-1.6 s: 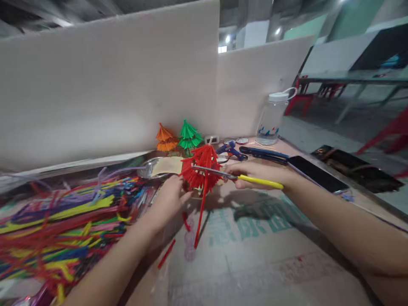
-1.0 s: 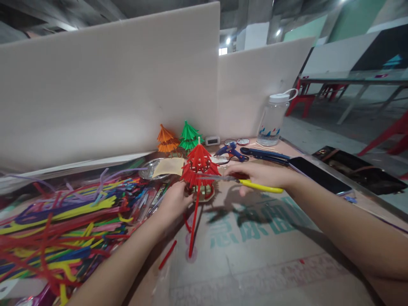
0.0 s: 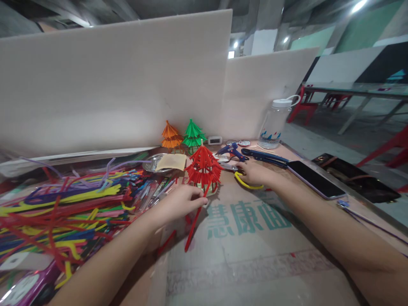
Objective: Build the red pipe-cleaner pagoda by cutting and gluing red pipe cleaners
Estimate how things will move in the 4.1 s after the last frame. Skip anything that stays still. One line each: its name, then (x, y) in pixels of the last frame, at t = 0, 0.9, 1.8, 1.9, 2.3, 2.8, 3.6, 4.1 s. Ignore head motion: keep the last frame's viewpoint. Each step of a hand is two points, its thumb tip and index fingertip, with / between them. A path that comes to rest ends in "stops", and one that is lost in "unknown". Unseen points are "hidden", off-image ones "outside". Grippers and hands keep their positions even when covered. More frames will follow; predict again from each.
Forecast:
red pipe-cleaner pagoda: (204, 169) (204, 171) (200, 176) (199, 175) (194, 175) stops
blue hot glue gun: (231, 151) (232, 149) (246, 124) (240, 128) (229, 143) (227, 146) stops
long red pipe cleaner: (194, 223) (192, 132) (185, 132) stops
left hand: (209, 199)/(203, 208) (201, 138)/(199, 137) (195, 142)/(195, 147) (195, 143)/(194, 147) (190, 142)/(189, 147) (191, 143)/(191, 146) stops
right hand: (238, 176)/(236, 166) (237, 155)/(240, 147) (232, 132)/(232, 132) (228, 138)/(227, 138) (222, 153)/(223, 156) (217, 158)/(222, 150) (215, 157)/(223, 152) (215, 159)/(223, 153)

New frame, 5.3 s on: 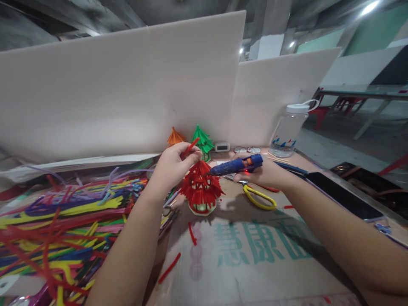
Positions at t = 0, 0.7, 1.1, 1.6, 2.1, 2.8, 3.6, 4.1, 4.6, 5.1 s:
blue hot glue gun: (238, 165) (237, 170) (239, 170) (238, 169) (237, 170) (237, 166) (238, 163) (239, 161) (240, 159) (242, 157)
right hand: (229, 182)/(231, 171) (229, 187)/(225, 174) (236, 186)/(223, 171) (232, 184)/(227, 172) (231, 187)/(229, 173) (230, 184)/(231, 172) (230, 178)/(231, 166) (230, 175)/(234, 166) (230, 174)/(237, 164) (235, 171)/(238, 168)

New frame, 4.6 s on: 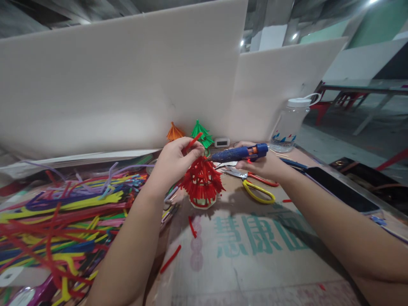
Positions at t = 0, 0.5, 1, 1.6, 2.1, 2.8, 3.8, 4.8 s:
red pipe-cleaner pagoda: (201, 181) (202, 181) (201, 181) (201, 181) (201, 181) (201, 181) (212, 191) (212, 191)
blue hot glue gun: (240, 154) (243, 152) (239, 154) (238, 158) (238, 161) (238, 165) (236, 152) (240, 156)
long red pipe cleaner: (193, 141) (192, 141) (191, 142) (191, 141) (191, 141) (190, 142) (157, 167) (147, 191)
left hand: (202, 149)/(201, 152) (201, 149)/(201, 151) (200, 149)/(200, 150) (200, 149)/(200, 151) (200, 149)/(200, 150) (200, 149)/(199, 151) (169, 134)/(173, 148) (163, 139)/(163, 153)
right hand: (230, 169)/(237, 159) (235, 165)/(238, 162) (232, 167)/(232, 156) (230, 173)/(231, 161) (231, 176)/(231, 165) (235, 181)/(236, 169) (234, 156)/(236, 155) (240, 199)/(233, 189)

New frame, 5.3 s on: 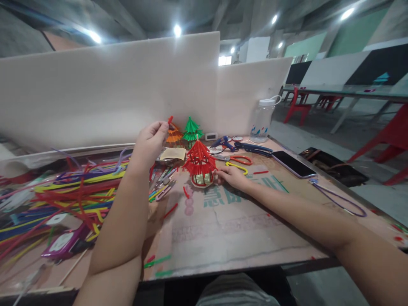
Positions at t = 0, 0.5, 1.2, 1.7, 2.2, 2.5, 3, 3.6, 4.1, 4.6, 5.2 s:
long red pipe cleaner: (159, 148) (167, 124) (166, 128) (168, 129) (170, 130) (170, 130) (169, 130) (182, 160) (209, 165) (228, 163) (229, 169)
left hand: (170, 124)/(171, 131) (170, 122)/(169, 131) (176, 130)/(176, 135) (178, 132)/(178, 136) (180, 134)/(180, 137) (181, 133)/(180, 137) (179, 133)/(179, 136) (194, 131)/(195, 138) (207, 139)/(206, 146) (195, 134)/(197, 136) (198, 136)/(199, 139)
right hand: (214, 171)/(215, 178) (211, 180)/(211, 176) (212, 163)/(218, 164) (212, 165)/(215, 169) (234, 156)/(237, 161) (241, 154)/(242, 155) (208, 178)/(213, 184) (240, 145)/(250, 150) (205, 152)/(206, 161) (214, 146)/(223, 156) (214, 153)/(222, 162)

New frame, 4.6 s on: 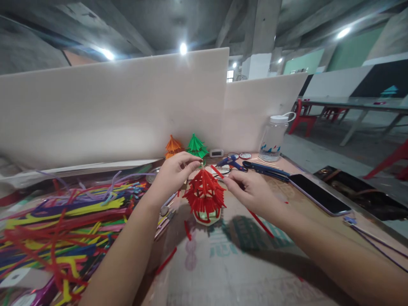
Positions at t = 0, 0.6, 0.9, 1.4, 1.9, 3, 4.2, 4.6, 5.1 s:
long red pipe cleaner: (244, 204) (244, 212) (246, 210) (246, 221) (246, 224) (225, 225) (233, 232) (231, 229) (230, 230)
left hand: (200, 162)/(202, 163) (204, 164)/(204, 167) (206, 167)/(207, 170) (210, 172)/(213, 172) (212, 172)/(215, 173) (211, 173)/(212, 171) (206, 175)/(209, 174) (208, 177)/(209, 177) (210, 175)/(208, 177)
right hand: (224, 178)/(236, 192) (223, 187)/(234, 199) (225, 185)/(236, 199) (224, 193)/(236, 205) (224, 195)/(235, 207) (217, 211)/(223, 218) (218, 204)/(220, 223) (216, 209)/(222, 226) (216, 208)/(223, 225)

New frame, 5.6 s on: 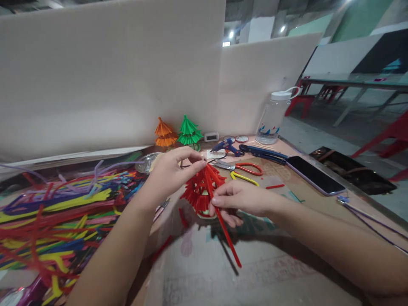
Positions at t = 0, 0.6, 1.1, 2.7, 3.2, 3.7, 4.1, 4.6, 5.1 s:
blue hot glue gun: (226, 146) (226, 146) (226, 146) (272, 132) (254, 150) (252, 150) stops
left hand: (205, 162)/(202, 164) (204, 165)/(203, 164) (207, 165)/(206, 163) (210, 168)/(209, 166) stops
right hand: (208, 202)/(214, 216) (205, 203)/(212, 217) (227, 176)/(236, 188) (249, 147)/(245, 146) (243, 168)/(247, 164) unknown

